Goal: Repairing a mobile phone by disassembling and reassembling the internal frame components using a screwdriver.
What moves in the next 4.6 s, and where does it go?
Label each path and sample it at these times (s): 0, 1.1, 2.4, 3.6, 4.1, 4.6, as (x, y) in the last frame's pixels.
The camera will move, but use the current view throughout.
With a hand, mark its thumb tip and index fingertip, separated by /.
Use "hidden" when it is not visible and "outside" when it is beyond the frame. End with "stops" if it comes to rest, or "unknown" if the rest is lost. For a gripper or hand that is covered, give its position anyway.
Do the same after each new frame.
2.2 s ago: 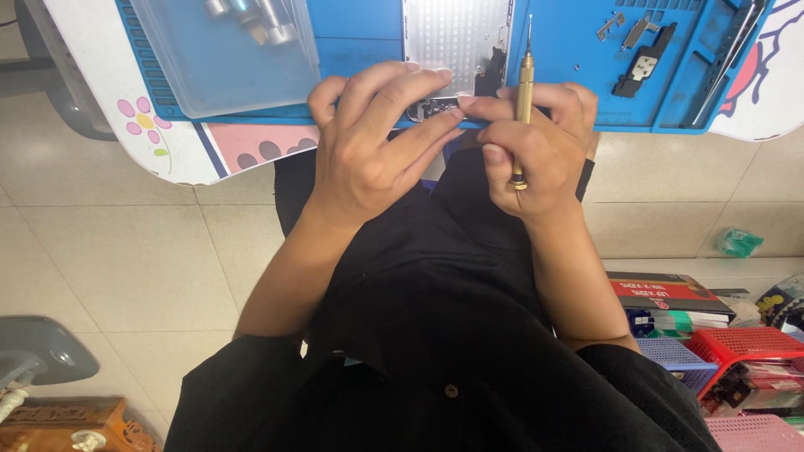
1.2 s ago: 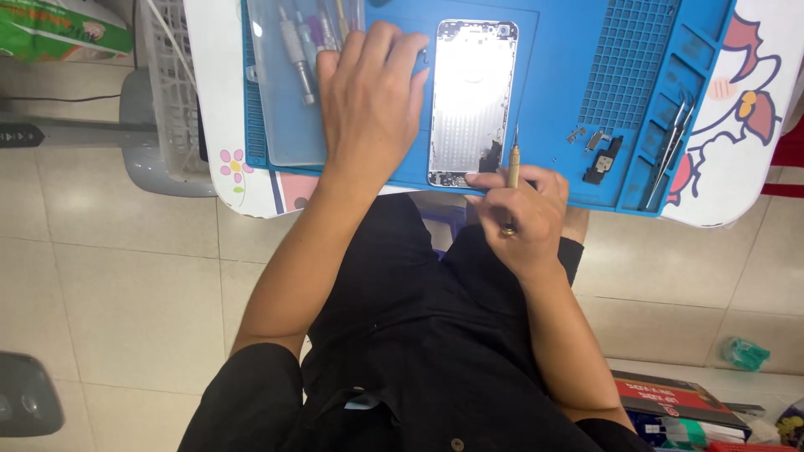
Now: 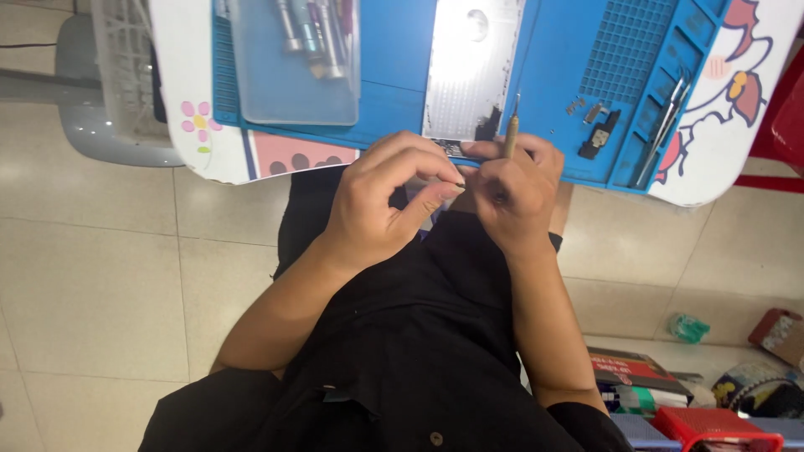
gold precision screwdriver: (509, 148) (504, 153) (552, 177) (530, 183) (534, 137) (497, 117)
small metal bracket: (460, 186) hidden hidden (464, 188) (465, 152) (454, 146)
left hand: (459, 191)/(452, 181) (460, 172)/(457, 163) (465, 204)/(450, 197) (456, 188)/(449, 181) (454, 227)/(436, 217) (448, 237)/(434, 220)
right hand: (462, 167)/(482, 179) (463, 192)/(486, 187) (498, 190)/(522, 204) (472, 188)/(504, 212) (473, 155)/(505, 175) (462, 153)/(486, 163)

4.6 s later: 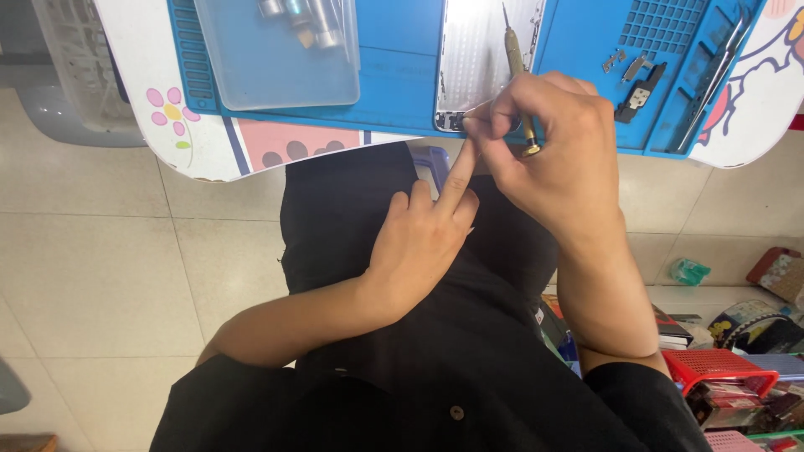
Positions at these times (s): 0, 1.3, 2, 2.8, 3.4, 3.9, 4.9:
gold precision screwdriver: (520, 82) (532, 126) (526, 134) (552, 111) (548, 113) (611, 154) (682, 152)
small metal bracket: (467, 119) hidden hidden (487, 123) stops
left hand: (461, 219)/(445, 202) (440, 182)/(460, 120) (445, 186)/(462, 118) (461, 182)/(471, 120) (463, 183)/(473, 120) (511, 205)/(523, 175) (488, 183)/(501, 159)
right hand: (478, 127)/(508, 137) (478, 139)/(506, 153) (480, 148)/(501, 160) (486, 138)/(525, 145) (484, 141)/(512, 143) (525, 168)/(566, 169) (672, 175)/(662, 135)

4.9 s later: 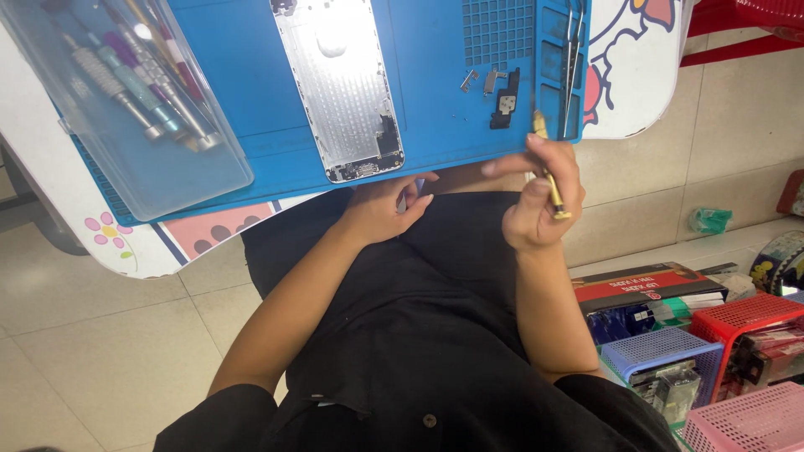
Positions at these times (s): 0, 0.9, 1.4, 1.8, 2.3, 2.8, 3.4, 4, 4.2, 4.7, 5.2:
gold precision screwdriver: (545, 153) (523, 185) (487, 192) (480, 196) (474, 194) (473, 194) (474, 194) (474, 193) (474, 191) (474, 189) (483, 195)
left hand: (428, 202)/(434, 177) (438, 208)/(442, 188) (439, 233)/(433, 209) (423, 209)/(414, 180) (424, 205)/(419, 193) (422, 202)/(418, 196) (425, 200)/(422, 192) (427, 201)/(425, 194) (427, 203)/(424, 196) (427, 206)/(425, 200) (422, 220)/(410, 188)
right hand: (536, 179)/(530, 139) (520, 188)/(509, 164) (489, 185)/(482, 175) (478, 188)/(470, 184) (466, 188)/(462, 183) (463, 188)/(461, 189) (465, 187)/(462, 187) (464, 185)/(463, 187) (465, 184)/(462, 186) (465, 183)/(462, 184) (480, 186)/(473, 186)

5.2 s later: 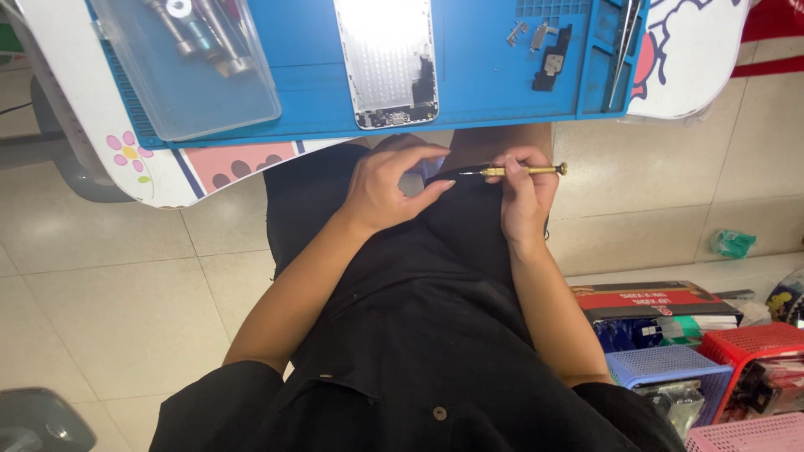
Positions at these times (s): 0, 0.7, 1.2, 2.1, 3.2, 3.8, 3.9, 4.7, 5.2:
gold precision screwdriver: (515, 171) (488, 102) (454, 112) (449, 117) (446, 123) (446, 130) (449, 129) (466, 107) (463, 112)
left hand: (452, 186)/(444, 150) (407, 166)/(405, 138) (410, 168)/(398, 135) (404, 161)/(395, 134) (405, 162)/(395, 132) (404, 161)/(391, 130) (404, 162)/(390, 130) (393, 131)/(367, 101) (389, 122)/(376, 109)
right hand: (512, 161)/(505, 161) (452, 102)/(455, 106) (411, 108)/(422, 107) (408, 109)/(417, 109) (399, 114)/(413, 112) (397, 124)/(412, 118) (399, 124)/(416, 115) (444, 104)/(447, 97) (436, 107)/(436, 103)

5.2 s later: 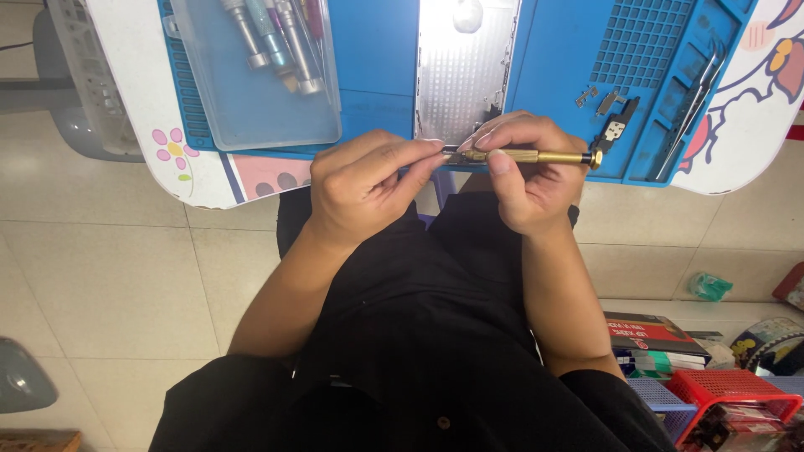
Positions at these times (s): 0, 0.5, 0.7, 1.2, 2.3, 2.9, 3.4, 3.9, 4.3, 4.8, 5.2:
gold precision screwdriver: (518, 157) (520, 155) (522, 155) (526, 154) (505, 157) (502, 159) (499, 146) (478, 164) (468, 168) (455, 166) (455, 168)
left hand: (441, 154)/(433, 141) (440, 154)/(432, 149) (440, 153)/(430, 149) (444, 168)/(425, 140) (394, 151)/(396, 122) (408, 176)/(419, 167) (435, 205)/(432, 159) (454, 238)/(431, 166) (453, 237)/(427, 166) (442, 229)/(430, 158) (439, 229)/(431, 160)
right hand: (491, 147)/(490, 142) (493, 145)/(492, 142) (494, 147)/(492, 143) (500, 147)/(498, 144) (451, 167)/(478, 146) (447, 163)/(474, 146) (442, 144)/(471, 139) (417, 167)/(441, 147) (435, 173)/(478, 120) (452, 175)/(481, 167) (430, 181)/(436, 169)

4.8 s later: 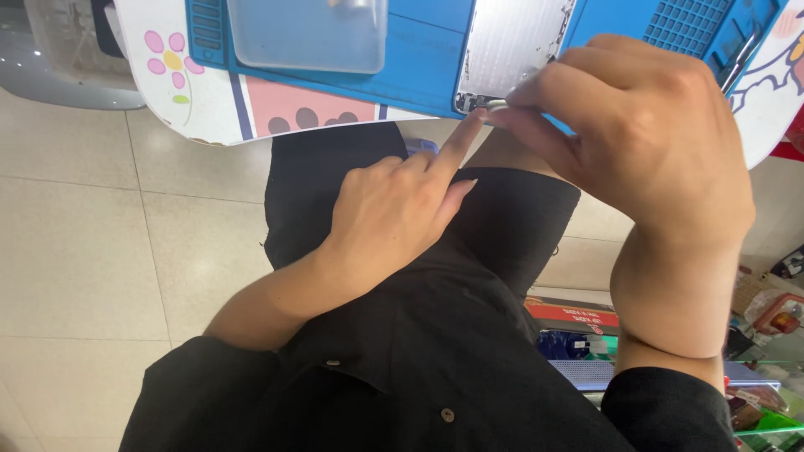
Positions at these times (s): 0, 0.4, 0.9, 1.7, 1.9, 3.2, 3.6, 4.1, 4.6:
gold precision screwdriver: (513, 107) (517, 106) (523, 104) (506, 117) (513, 117) (489, 119) (501, 115) (506, 113) (509, 113)
left hand: (468, 188)/(474, 104) (465, 188)/(471, 109) (465, 187)/(467, 110) (463, 196)/(466, 110) (463, 195)/(468, 109) (460, 195)/(461, 106) (461, 194)/(463, 110) (467, 192)/(464, 107) (483, 197)/(461, 105)
right hand: (505, 118)/(544, 106) (492, 116)/(504, 101) (486, 115)/(513, 72) (496, 127)/(507, 117) (502, 126)/(509, 110) (481, 127)/(490, 111) (481, 120)/(505, 104) (487, 119)/(512, 107) (492, 120)/(508, 90)

